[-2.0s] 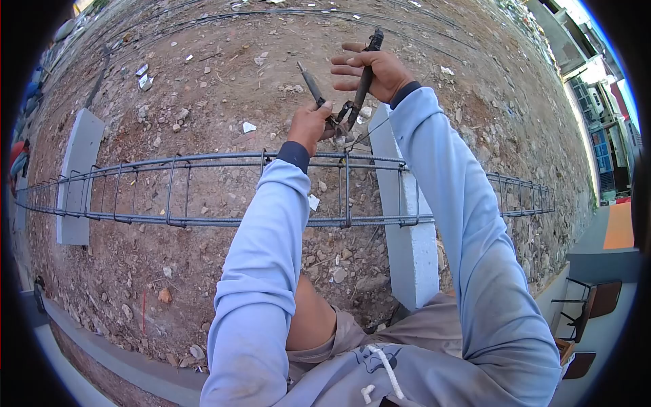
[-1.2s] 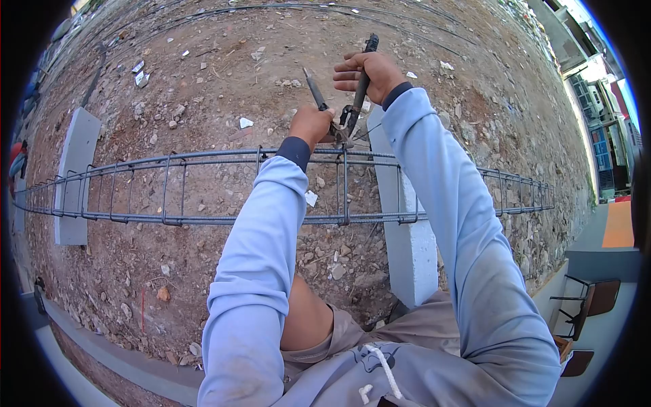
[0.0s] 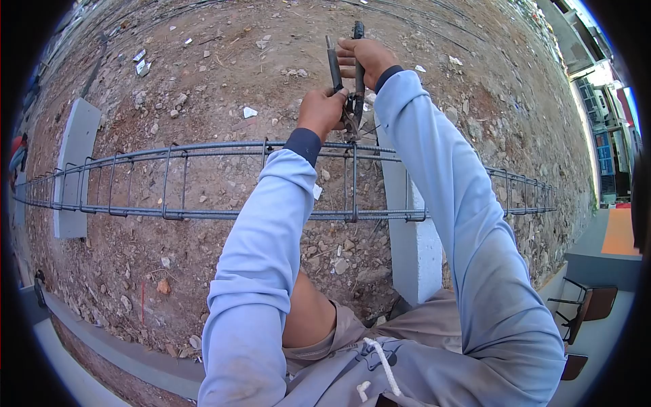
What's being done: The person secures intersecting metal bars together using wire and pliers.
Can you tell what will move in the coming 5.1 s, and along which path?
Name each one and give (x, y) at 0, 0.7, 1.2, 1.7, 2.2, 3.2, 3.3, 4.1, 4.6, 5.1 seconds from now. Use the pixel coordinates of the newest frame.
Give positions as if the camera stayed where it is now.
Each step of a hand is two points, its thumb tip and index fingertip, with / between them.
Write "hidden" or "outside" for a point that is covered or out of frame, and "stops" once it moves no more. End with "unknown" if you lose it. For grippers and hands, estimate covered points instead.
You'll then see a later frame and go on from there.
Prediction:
black long-handled pliers: (349, 94) (346, 82) (346, 84) (355, 85) (366, 87) (360, 87) (363, 85) (360, 75) (357, 78) (351, 89)
thin tie wire: (370, 129) hidden hidden (385, 57) (396, 134) (384, 131) (387, 130) hidden hidden hidden
left hand: (345, 91)/(347, 99) (369, 100)/(355, 91) (376, 134)/(341, 81) (359, 82)/(362, 82) (381, 84)/(381, 100) (377, 81)/(377, 89) (376, 83)/(382, 92) (377, 89)/(351, 77) (377, 87)/(376, 81) (364, 102)/(383, 91)
right hand: (341, 39)/(339, 49) (324, 35)/(333, 50) (323, 27)/(342, 43) (303, 59)/(343, 18) (370, 33)/(361, 25) (360, 20)/(346, 39) (368, 20)/(336, 35) (342, 19)/(345, 31) (332, 23)/(360, 32) (350, 25)/(322, 30)

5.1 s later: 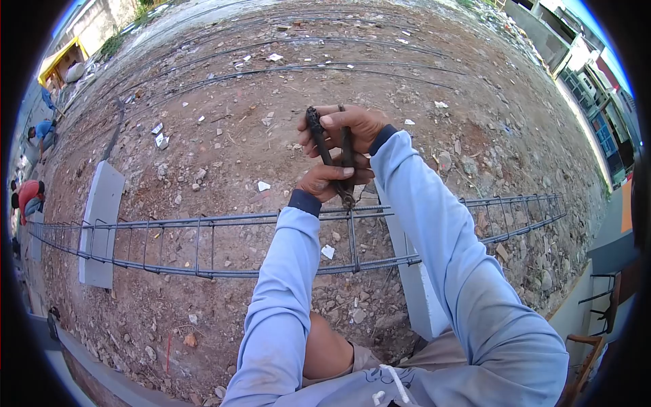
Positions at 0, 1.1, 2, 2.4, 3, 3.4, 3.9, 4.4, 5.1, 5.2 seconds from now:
black long-handled pliers: (337, 165) (338, 164) (398, 173) (423, 254) (408, 272) (440, 287) (439, 291) stops
thin tie wire: hidden hidden hidden hidden (373, 227) (374, 220) (418, 271) hidden hidden hidden
left hand: (350, 172)/(366, 159) (348, 167)/(357, 165) (405, 192)/(401, 183) (442, 253)/(429, 261) (394, 235)/(374, 259) (386, 250)/(364, 270) (418, 292)/(397, 302) (331, 274)/(315, 263) (322, 264)/(314, 256) (322, 260)/(312, 253)
right hand: (324, 119)/(307, 124) (313, 134)/(335, 118) (428, 149)/(433, 149) (469, 245)/(485, 222) (430, 307)/(434, 293) (440, 318)/(454, 303) (431, 311)/(443, 289) (422, 291)/(414, 294) (401, 305)/(396, 307) (400, 306)/(395, 307)

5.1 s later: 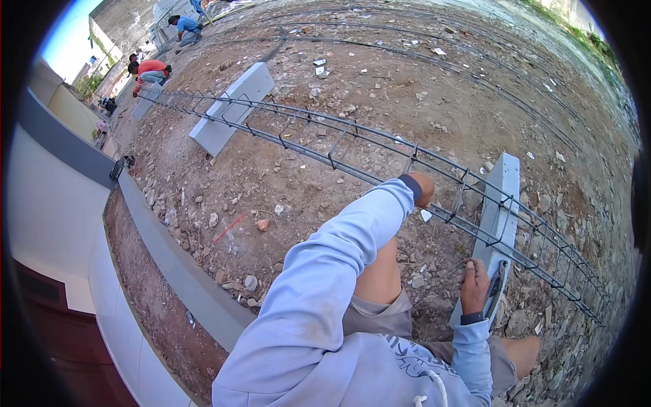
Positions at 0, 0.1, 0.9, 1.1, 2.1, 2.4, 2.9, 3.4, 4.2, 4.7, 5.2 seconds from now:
thin tie wire: hidden hidden (446, 215) (446, 215) (455, 231) (454, 224) (448, 216) stops
left hand: (425, 205)/(421, 197) (427, 201)/(422, 194) (444, 213)/(438, 207) (445, 212)/(439, 207) (455, 215)/(439, 207) (454, 213)/(449, 202) (454, 214)/(460, 196) (456, 213)/(460, 205) (446, 213)/(459, 203) (451, 210)/(461, 206) (454, 202)/(457, 207)
right hand: (470, 262)/(464, 264) (469, 263)/(464, 263) (472, 272)/(477, 256) (484, 275)/(489, 257) (450, 256)/(445, 256) (456, 240)/(453, 232) (452, 219)/(448, 215) (455, 223)/(455, 220) (452, 219)/(449, 214) (453, 220)/(450, 223) (452, 215)/(451, 222)

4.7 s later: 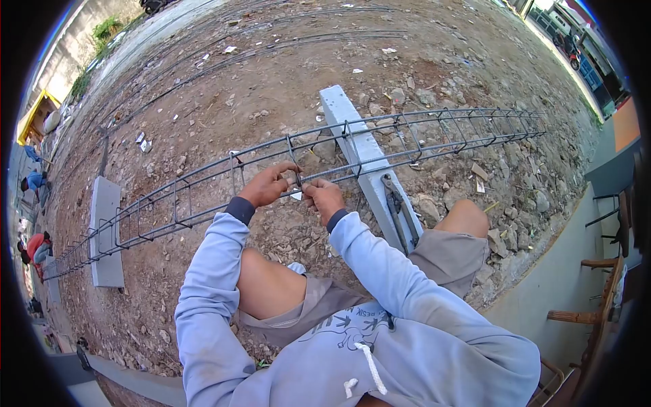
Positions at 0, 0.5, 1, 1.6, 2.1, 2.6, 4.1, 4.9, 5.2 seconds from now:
left hand: (291, 182)/(299, 172) (289, 174)/(297, 175) (298, 170)/(298, 176) (292, 192)/(284, 183) (292, 179)/(292, 170) (291, 178)/(292, 178) (295, 178)/(292, 177) (304, 186)/(300, 180) (294, 174)/(284, 183)
right hand: (305, 186)/(305, 190) (298, 185)/(304, 190) (300, 186)/(304, 190) (300, 185)/(304, 187) (298, 182)/(306, 191) (297, 187)/(307, 189) (303, 193)/(306, 192) (301, 197)/(299, 195) (303, 202)/(303, 202)

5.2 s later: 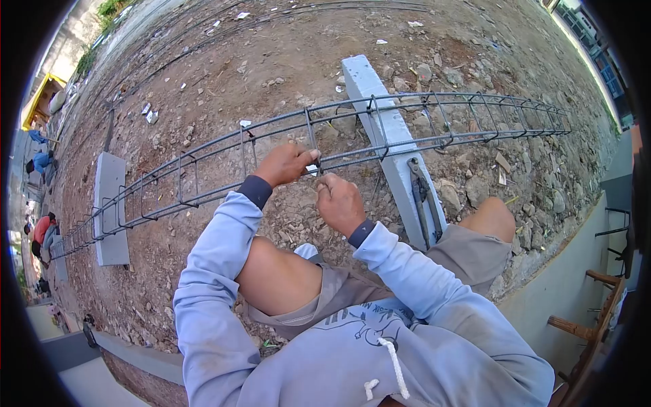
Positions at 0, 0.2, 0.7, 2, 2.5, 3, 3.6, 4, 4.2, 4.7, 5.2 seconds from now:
black long-handled pliers: (423, 192) (423, 192) (423, 192) (397, 196) (350, 205) (350, 202) (350, 203) (340, 208) (339, 212) (346, 217) (354, 213)
left hand: (312, 152)/(300, 161) (320, 153)/(311, 171) (318, 155)/(311, 169) (323, 178)/(309, 196) (315, 181)/(311, 192) (314, 182)/(310, 192) (313, 181)/(310, 190) (320, 174)/(315, 188) (328, 171)/(312, 196) (339, 172)/(340, 175) (334, 167)/(349, 171)
right hand: (322, 186)/(322, 185) (318, 188)/(322, 184) (334, 158)/(340, 154) (399, 220)/(403, 209) (351, 219)/(343, 204) (350, 220)/(341, 192) (347, 208)/(341, 193) (337, 209)/(332, 219) (340, 206)/(325, 219) (344, 237)/(349, 238) (371, 231)/(354, 246)

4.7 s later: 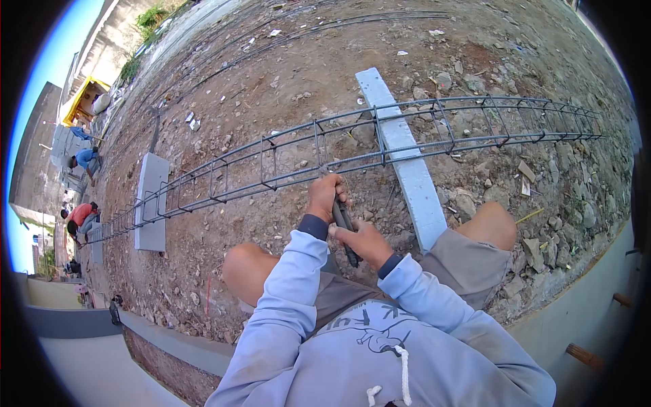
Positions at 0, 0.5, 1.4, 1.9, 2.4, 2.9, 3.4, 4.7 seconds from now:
black long-handled pliers: (342, 217) (341, 213) (349, 215) (340, 218) (349, 212) (346, 215) (355, 214) (346, 216)
right hand: (333, 233)/(344, 235) (354, 227)/(338, 240) (354, 242)/(363, 230) (346, 235)/(347, 243) (353, 241)/(359, 238) (354, 230)/(347, 239) (362, 230)/(374, 222) (345, 242)/(358, 235)

